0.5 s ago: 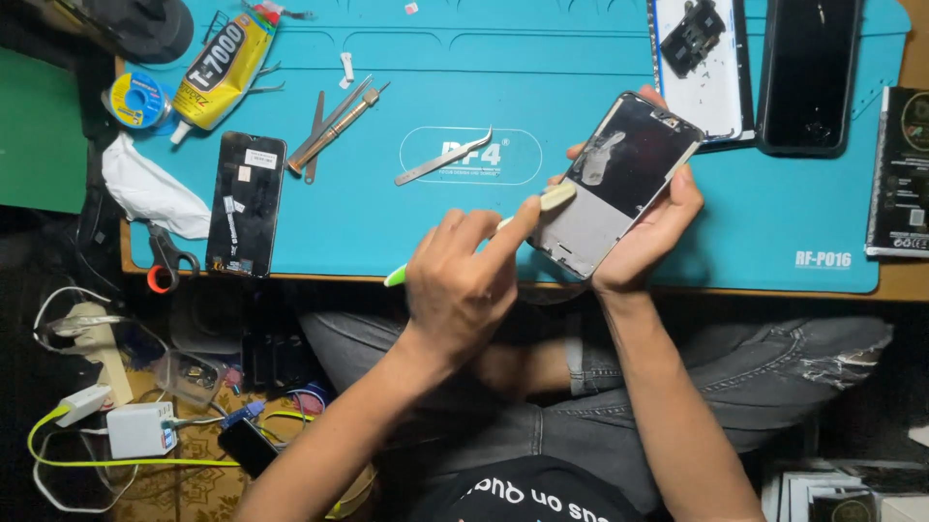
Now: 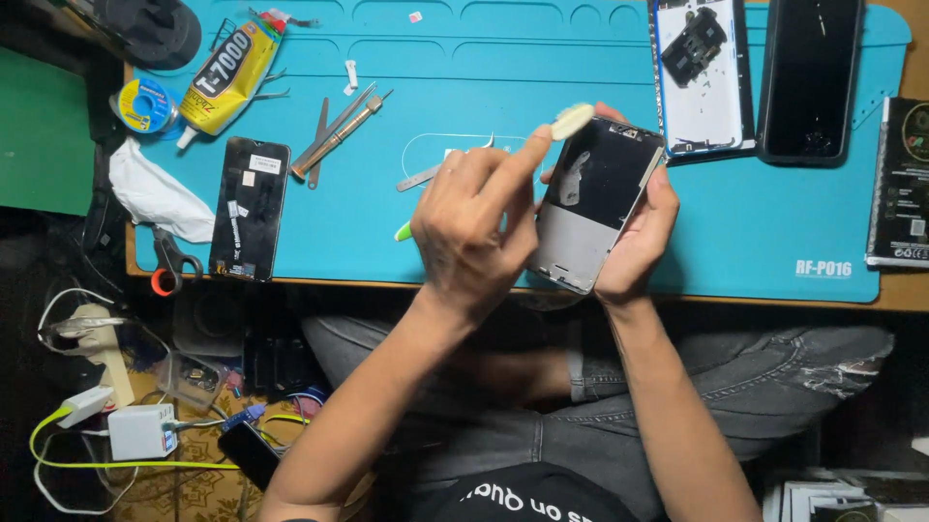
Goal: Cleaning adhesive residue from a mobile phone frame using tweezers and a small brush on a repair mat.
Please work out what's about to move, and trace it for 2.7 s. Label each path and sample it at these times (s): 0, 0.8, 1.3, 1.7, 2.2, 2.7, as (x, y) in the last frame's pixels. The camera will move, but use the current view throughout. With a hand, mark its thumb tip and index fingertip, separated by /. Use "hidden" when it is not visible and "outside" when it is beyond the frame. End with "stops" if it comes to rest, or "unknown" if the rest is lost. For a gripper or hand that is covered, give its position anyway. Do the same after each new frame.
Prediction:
black and silver phone frame: (595, 204) (624, 188) stops
green and white toothbrush: (495, 174) (469, 264) (498, 299) (469, 269) (400, 148) (399, 149)
left hand: (520, 165)/(549, 127) (503, 274)/(524, 228) (529, 316)/(554, 277) (499, 271)/(515, 231) (433, 149)/(435, 130) (464, 160)/(460, 150)
right hand: (654, 172)/(598, 111) (691, 176)/(657, 94) (712, 182)/(677, 97) (713, 185)/(682, 97) (701, 175)/(669, 96) (709, 182)/(675, 96)

